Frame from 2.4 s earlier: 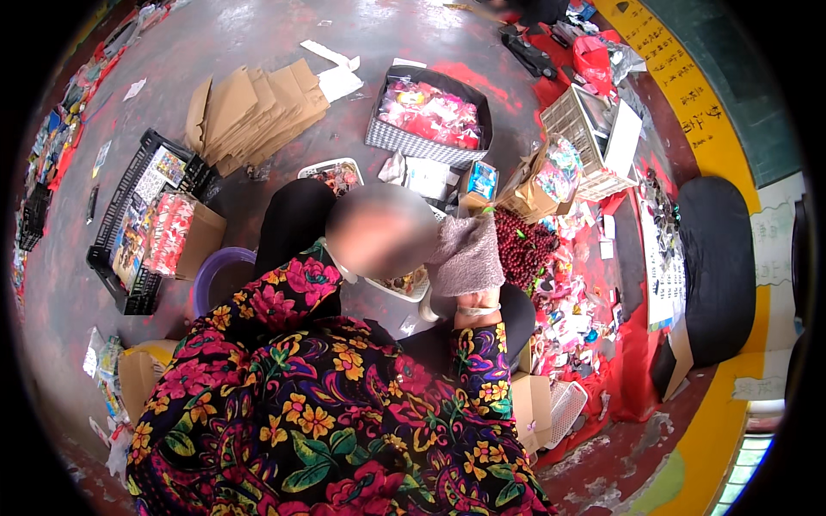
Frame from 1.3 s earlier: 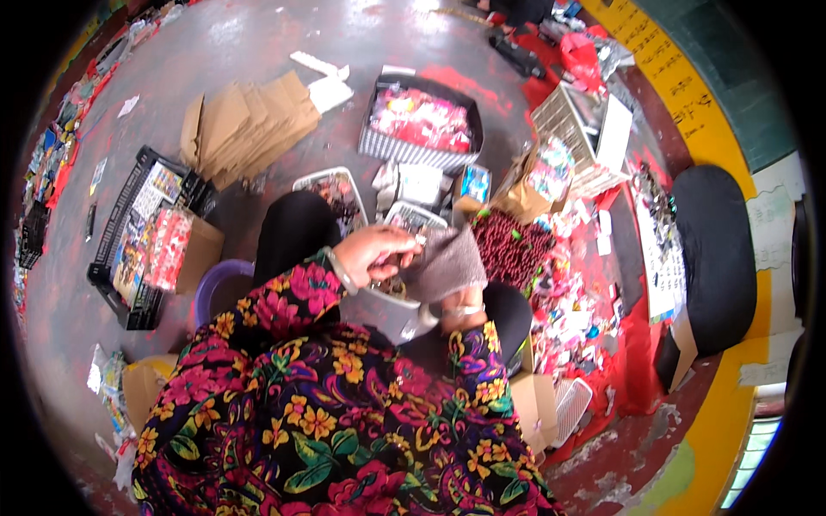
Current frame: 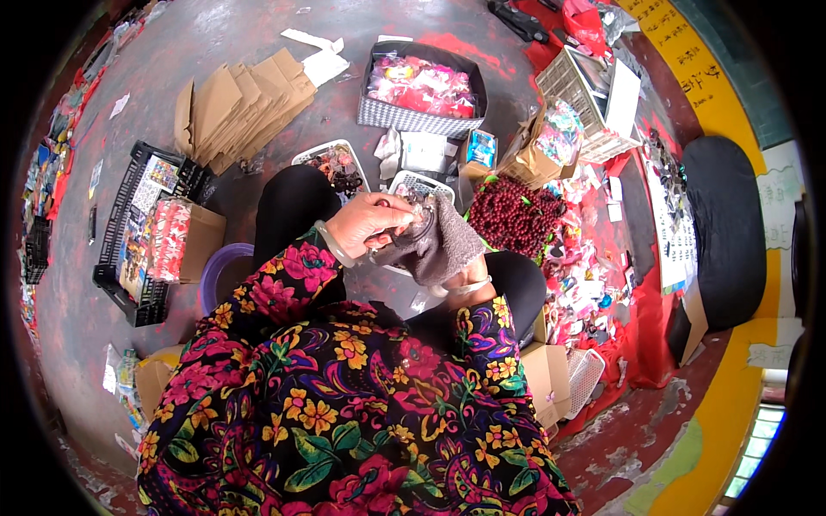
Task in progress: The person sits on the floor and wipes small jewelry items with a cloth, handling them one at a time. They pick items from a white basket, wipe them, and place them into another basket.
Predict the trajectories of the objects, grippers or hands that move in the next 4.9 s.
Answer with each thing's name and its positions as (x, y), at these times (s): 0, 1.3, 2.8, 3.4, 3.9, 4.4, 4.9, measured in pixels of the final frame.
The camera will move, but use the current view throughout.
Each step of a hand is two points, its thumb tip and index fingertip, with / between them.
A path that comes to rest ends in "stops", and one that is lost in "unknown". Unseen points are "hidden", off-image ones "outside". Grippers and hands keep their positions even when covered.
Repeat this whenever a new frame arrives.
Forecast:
mauve wiping cloth: (439, 241) (440, 243) (511, 228) (468, 234) (455, 251) stops
pink flower hair tie with white tag: (416, 214) (404, 218) (397, 203) (405, 209) (416, 240) stops
left hand: (406, 217)/(414, 219) (406, 223)/(408, 222) (404, 176)/(423, 193) (411, 203)/(424, 209) (425, 227)/(438, 242) (421, 238)/(422, 243) (420, 231)/(431, 231)
right hand: (441, 202)/(426, 197) (450, 218)/(434, 207) (501, 219)/(514, 200) (442, 225)/(450, 217) (414, 255)/(418, 219) (416, 247)/(409, 232) (422, 248)/(422, 231)

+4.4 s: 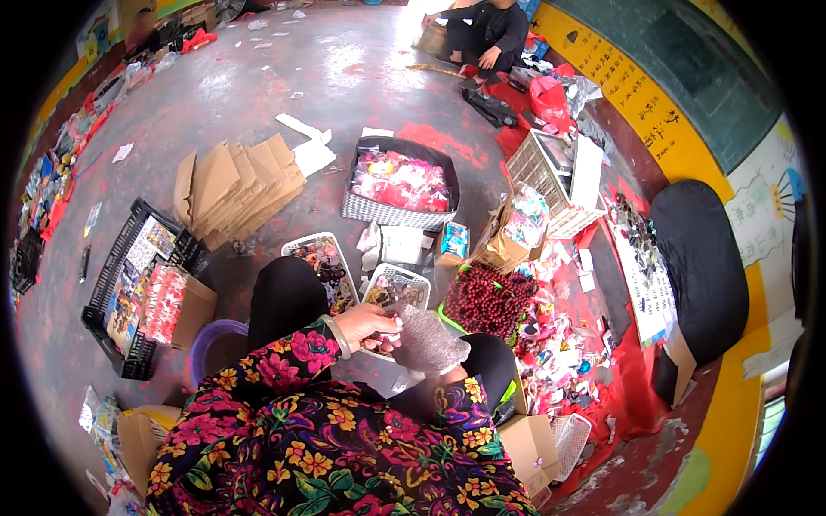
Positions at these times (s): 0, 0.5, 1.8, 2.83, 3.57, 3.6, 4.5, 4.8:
pink flower hair tie with white tag: (388, 332) (392, 330) (399, 315) (406, 321) (401, 313) (399, 308) (429, 305) (412, 305)
left hand: (399, 327)/(400, 331) (398, 321)/(408, 320) (397, 308)/(401, 309) (406, 315)/(409, 317) (401, 306)/(408, 305) (399, 303)/(407, 302) (379, 291)/(378, 299) (405, 308)/(405, 309)
right hand: (395, 334)/(389, 321) (401, 335)/(400, 320) (404, 333)/(399, 318) (408, 327)/(410, 307) (406, 323)/(409, 306) (405, 323)/(407, 307) (423, 316)/(416, 319) (421, 319)/(419, 306)

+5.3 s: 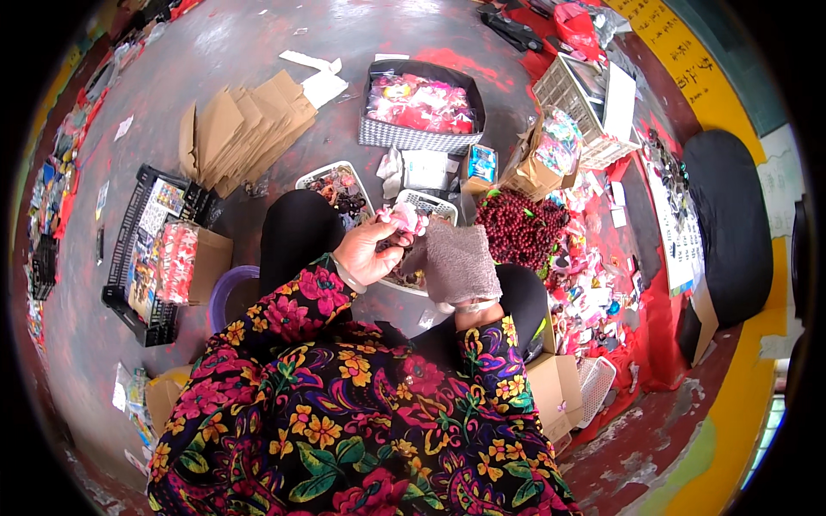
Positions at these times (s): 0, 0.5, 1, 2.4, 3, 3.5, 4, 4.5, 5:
mauve wiping cloth: (458, 263) (457, 263) (462, 269) (469, 271) (470, 271) (488, 266) (467, 246) (458, 256) (469, 257)
pink flower hair tie with white tag: (405, 219) (424, 231) (435, 242) (434, 239) (436, 250) (434, 239) (416, 222) (431, 232) (446, 237)
left hand: (394, 220)/(402, 215) (415, 233)/(415, 229) (425, 243)/(430, 242) (411, 235)/(413, 232) (423, 250)/(426, 248) (415, 245)/(423, 240) (406, 228)/(418, 223) (432, 240)/(438, 236) (449, 264)/(455, 256)
right hand: (435, 254)/(439, 245) (444, 226)/(431, 213) (429, 254)/(427, 244) (445, 257)/(445, 240) (452, 250)/(451, 241) (453, 260)/(468, 264) (477, 222)/(453, 212) (428, 230)/(433, 219) (478, 231)/(463, 237)

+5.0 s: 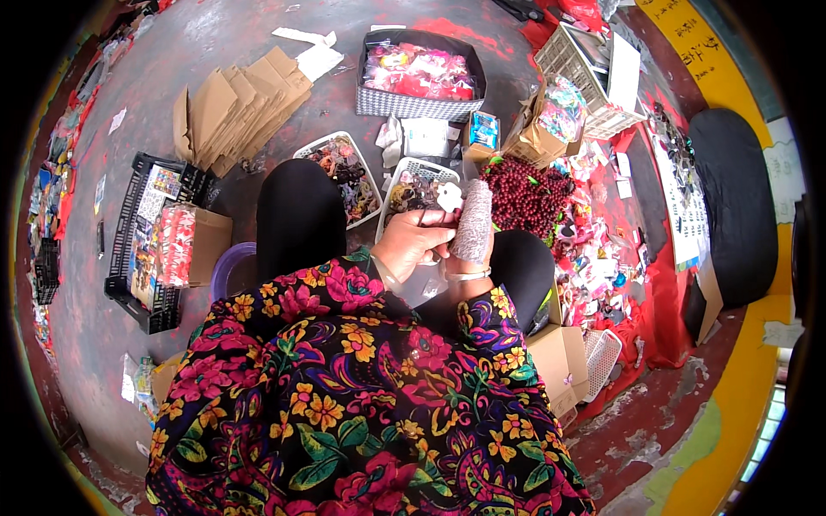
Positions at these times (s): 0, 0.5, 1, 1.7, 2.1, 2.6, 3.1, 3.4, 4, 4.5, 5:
mauve wiping cloth: (472, 224) (460, 228) (470, 227) (471, 228) (468, 226) (470, 229) (525, 231) (516, 228) (486, 227) (432, 238) (477, 234)
pink flower hair tie with white tag: (448, 204) (436, 214) (437, 235) (442, 239) (438, 211) (439, 231) (399, 200) hidden hidden hidden hidden
dark brown ornament hair tie: hidden hidden hidden hidden hidden hidden hidden hidden (405, 196) (426, 188) (452, 206)
left hand: (452, 232)/(457, 224) (441, 202)/(441, 208) (444, 229)/(430, 225) (445, 235)/(431, 228) (421, 205)/(409, 198) (436, 221)/(426, 216) (402, 189)/(402, 189) (423, 168)/(424, 177) (390, 169)/(421, 172) (415, 172)/(433, 164) (438, 199)/(449, 188)
right hand: (481, 197)/(466, 204) (461, 197)/(445, 198) (463, 193)/(450, 196) (468, 198)/(452, 198) (466, 184)/(446, 183) (471, 186)/(453, 193) (558, 202)/(542, 196) (547, 200)/(534, 192) (509, 190)/(492, 186) (448, 203)/(433, 192) (477, 198)/(460, 192)

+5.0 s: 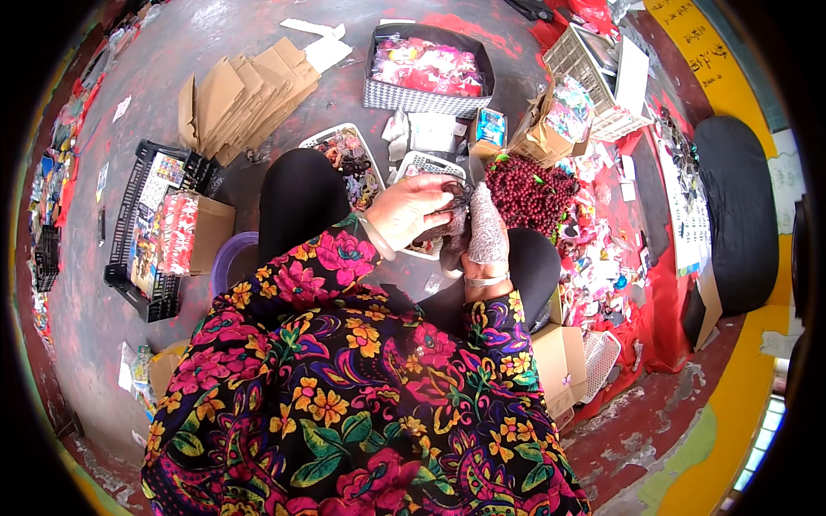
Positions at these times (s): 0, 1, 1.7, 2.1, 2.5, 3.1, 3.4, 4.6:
mauve wiping cloth: (481, 228) (466, 230) (465, 233) (475, 228) (467, 226) (467, 234) (462, 236) (459, 227)
dark brown ornament hair tie: (457, 199) (445, 215) (437, 228) (427, 228) (428, 220) (432, 228) stops
left hand: (443, 191)/(455, 181) (437, 198)/(445, 199) (439, 218)/(442, 219) (429, 222)/(429, 225) (433, 206)/(433, 210) (434, 217)/(438, 218) (429, 217)/(433, 216) (440, 211)/(439, 212)
right hand: (482, 192)/(465, 185) (468, 193)/(452, 190) (476, 200)/(462, 202) (485, 197)/(472, 199) (475, 194)/(450, 187) (469, 238)/(453, 200) (472, 233)/(452, 200) (463, 206)/(452, 195)

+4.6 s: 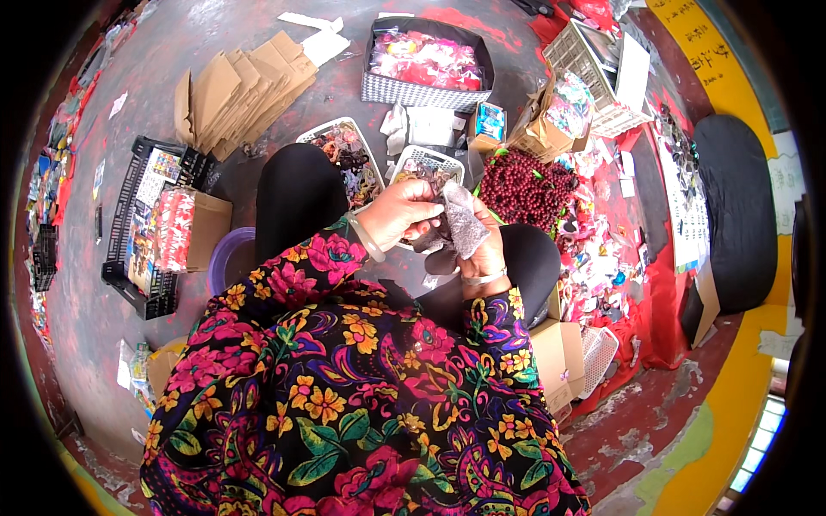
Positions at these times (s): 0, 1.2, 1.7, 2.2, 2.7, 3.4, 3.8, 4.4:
dark brown ornament hair tie: (435, 218) (432, 236) (442, 221) (441, 232) (426, 184) (430, 199) (439, 213) (436, 207)
left hand: (440, 207)/(439, 207) (443, 218)/(442, 223) (439, 213)/(443, 214) (446, 224)/(449, 226) (409, 174)/(420, 173) (429, 213)/(442, 190) (449, 226)/(448, 211) (446, 217)/(448, 215)
right hand: (463, 202)/(452, 190) (458, 198)/(451, 196) (482, 194)/(472, 188) (465, 199)/(454, 204) (457, 200)/(452, 190) (472, 199)/(472, 189) (471, 200)/(468, 192) (453, 207)/(457, 193)

